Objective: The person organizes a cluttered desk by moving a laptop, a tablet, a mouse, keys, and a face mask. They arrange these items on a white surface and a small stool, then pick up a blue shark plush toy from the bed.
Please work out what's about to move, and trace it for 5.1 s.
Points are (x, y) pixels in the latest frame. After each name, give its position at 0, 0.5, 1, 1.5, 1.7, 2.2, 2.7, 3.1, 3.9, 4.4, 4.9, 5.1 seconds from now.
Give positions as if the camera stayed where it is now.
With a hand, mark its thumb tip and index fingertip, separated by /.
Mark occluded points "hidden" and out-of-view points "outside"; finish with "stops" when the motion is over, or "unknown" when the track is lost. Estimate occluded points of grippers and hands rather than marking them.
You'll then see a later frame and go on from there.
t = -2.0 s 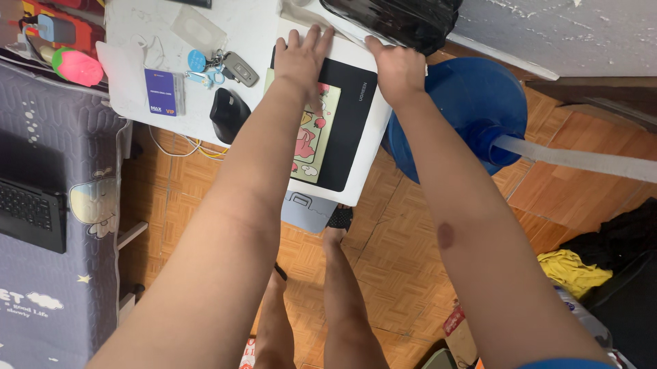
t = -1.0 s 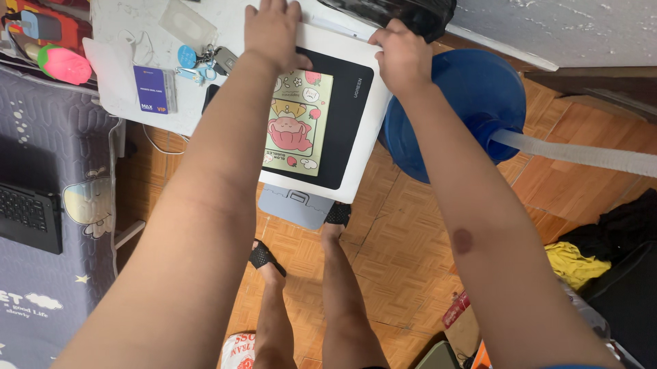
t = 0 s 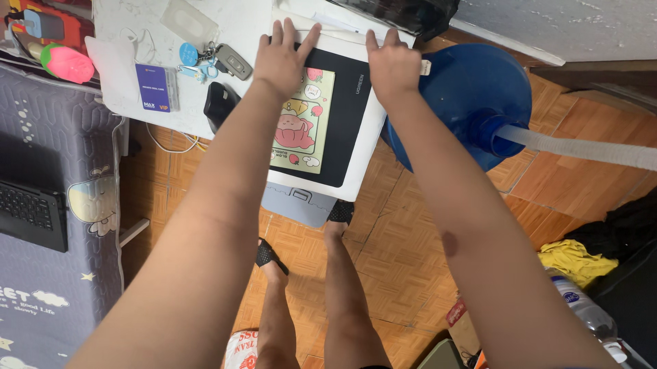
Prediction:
stack of white papers: (322, 108) (321, 107) (327, 111) (328, 119) (332, 124) (330, 123) (331, 124) (328, 130) (323, 145) (302, 145) stops
black mouse pad: (316, 116) (316, 116) (316, 116) (316, 116) (323, 126) (320, 127) (321, 124) (306, 138) stops
green cartoon notebook: (298, 120) (298, 120) (298, 120) (298, 120) (306, 132) (305, 129) (306, 123) (305, 129) (302, 147) (257, 179) stops
black computer mouse: (220, 106) (220, 106) (220, 106) (220, 106) (220, 106) (220, 106) (220, 106) (220, 106) (220, 106) (220, 106) (244, 135) (252, 128)
left hand: (296, 64)/(315, 26) (311, 73)/(327, 35) (287, 70)/(302, 29) (302, 117)/(264, 74) (298, 122)/(257, 80) (294, 123)/(267, 87) (289, 122)/(268, 77) (290, 156)/(260, 127) (295, 202)/(290, 196) (259, 231)/(255, 219) (191, 253)/(194, 241) (197, 239)/(202, 226)
right hand: (383, 58)/(374, 32) (352, 69)/(340, 32) (381, 94)/(394, 58) (378, 102)/(396, 69) (379, 150)/(395, 141) (369, 154)/(379, 145) (364, 158)/(382, 137) (362, 166)/(378, 152) (319, 186)/(317, 137) (275, 182)/(275, 161) (214, 154)/(232, 114) (228, 141)/(241, 110)

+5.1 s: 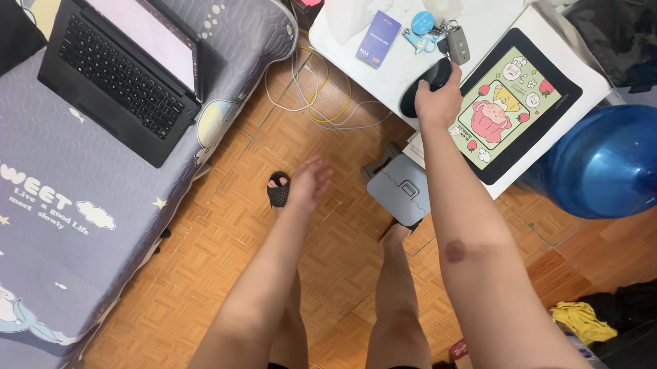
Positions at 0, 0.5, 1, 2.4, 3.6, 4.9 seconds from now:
green cartoon notebook: (500, 109) (500, 109) (497, 117) (476, 136) stops
black computer mouse: (424, 88) (502, 123) (523, 143) (484, 139) stops
key bunch with fob and tags: (437, 34) (437, 34) (437, 34) (419, 35) (465, 109) (459, 127)
left hand: (318, 163)/(319, 156) (427, 145)/(428, 113) (458, 131)/(455, 94) (415, 33)/(430, 8) (477, 100)/(485, 88) (469, 130)/(459, 111)
right hand: (423, 84)/(452, 64) (509, 114)/(558, 94) (537, 134)/(583, 124) (456, 72)/(473, 59) (459, 111)/(490, 93) (464, 147)/(481, 133)

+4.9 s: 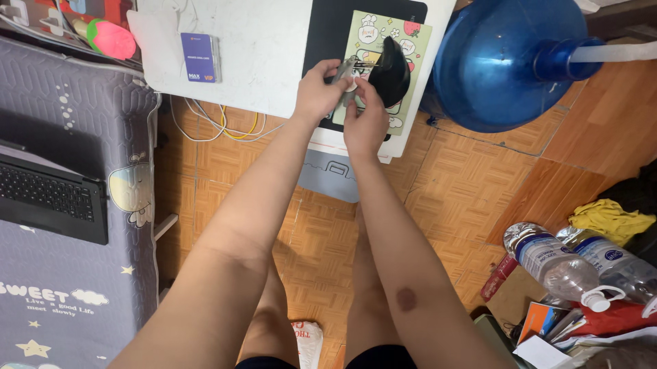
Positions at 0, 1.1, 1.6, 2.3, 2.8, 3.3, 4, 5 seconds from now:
black computer mouse: (390, 72) (390, 72) (396, 72) (400, 81) (401, 81) (395, 82) (397, 50) (397, 50)
key bunch with fob and tags: (351, 76) (351, 52) stops
purple card pack: (200, 57) (215, 42) (388, 17) (396, 35) (391, 34) (378, 25) (378, 25) hidden
white face mask: (155, 37) (155, 37) (155, 37) (155, 37) (155, 37) (155, 37) (166, 31) (395, 8)
left hand: (349, 79)/(336, 63) (227, 60)/(190, 25) (364, 35)/outside (372, 51)/(398, 15) (367, 55)/(388, 8) (336, 24)/outside (218, 59)/(190, 28) (362, 6)/outside
right hand: (351, 102)/(358, 79) (346, 81)/(346, 74) (381, 72)/(437, 44) (390, 81)/(424, 57) (388, 84)/(422, 54) (387, 74)/(427, 54) (312, 76)/(320, 58) (420, 15)/(431, 1)

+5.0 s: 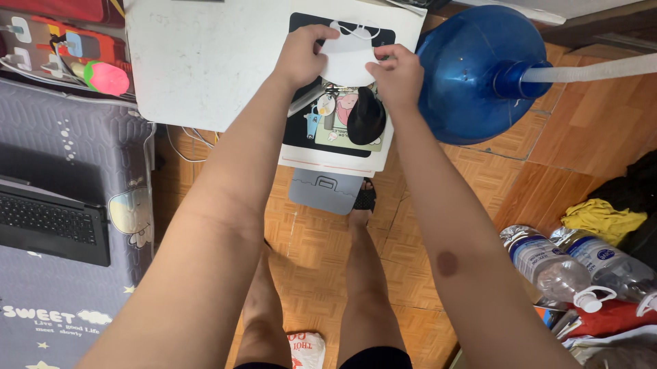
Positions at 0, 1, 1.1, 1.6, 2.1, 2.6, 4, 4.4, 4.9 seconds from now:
white face mask: (348, 58) (344, 20) stops
black laptop: (49, 208) (49, 208) (49, 208) (71, 201) (71, 203) (94, 196) (265, 79) (266, 74) (269, 74)
left hand: (318, 59)/(334, 36) (151, 212)/(143, 205) (100, 242)/(99, 237) (105, 246)/(123, 248) (92, 261)/(110, 251) (116, 255)/(140, 238) (248, 162)/(264, 156) (254, 158)/(268, 152) (255, 158)/(267, 152)
right hand: (369, 65)/(378, 53) (128, 149)/(125, 140) (79, 175)/(70, 165) outside outside (2, 181)/(2, 171) (225, 4)/outside outside outside

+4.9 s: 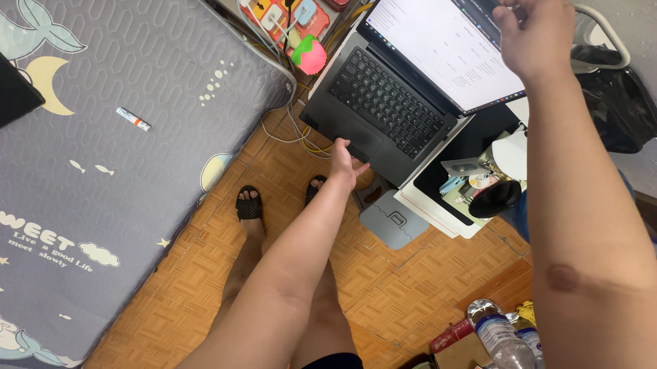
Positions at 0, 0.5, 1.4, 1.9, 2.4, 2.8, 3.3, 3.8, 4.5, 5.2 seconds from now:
black laptop: (408, 82) (408, 81) (422, 93) (416, 37) stops
small blue and orange tube: (133, 119) (133, 119) (133, 119) (133, 119) (133, 119) (107, 116) (89, 53) outside outside outside
left hand: (347, 141)/(348, 140) (348, 142)/(357, 141) (344, 155)/(313, 138) (278, 168)/(250, 133) (114, 174)/(70, 151) (71, 104)/(17, 95) (2, 24)/outside outside outside outside

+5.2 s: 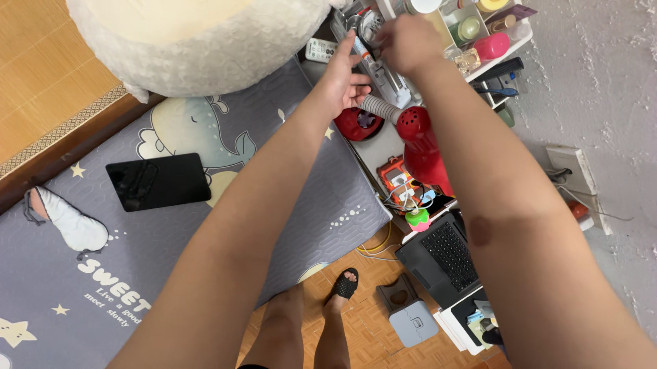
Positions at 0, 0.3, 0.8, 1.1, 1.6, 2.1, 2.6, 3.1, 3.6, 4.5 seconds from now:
black computer mouse: (493, 336) (493, 336) (493, 336) (493, 336) (493, 336) (493, 336) (493, 336) (493, 336) (493, 336) outside
clear plastic drawer: (372, 56) (367, 59) (375, 69) (384, 99) (384, 99) (384, 99) hidden hidden hidden hidden
small patterned sachet: hidden hidden (443, 74) (455, 121) (319, 142) (269, 189) (326, 238) outside hidden hidden
black tablet: (158, 181) (158, 181) (158, 181) (158, 181) (153, 163) (131, 165) (209, 198) (382, 286) outside (409, 342)
left hand: (350, 34)/(357, 57) (352, 45)/(355, 61) (364, 39)/(366, 49) (350, 54)/(354, 49) (188, 176)/(180, 141) (141, 176)/(142, 143) (225, 247)/(184, 185) (434, 348)/(417, 306) outside outside
right hand: (390, 50)/(381, 42) (400, 74)/(398, 64) (456, 106)/(453, 82) (461, 112)/(485, 79) (333, 131)/(345, 114) (277, 179)/(283, 161) (332, 230)/(335, 214) outside outside outside

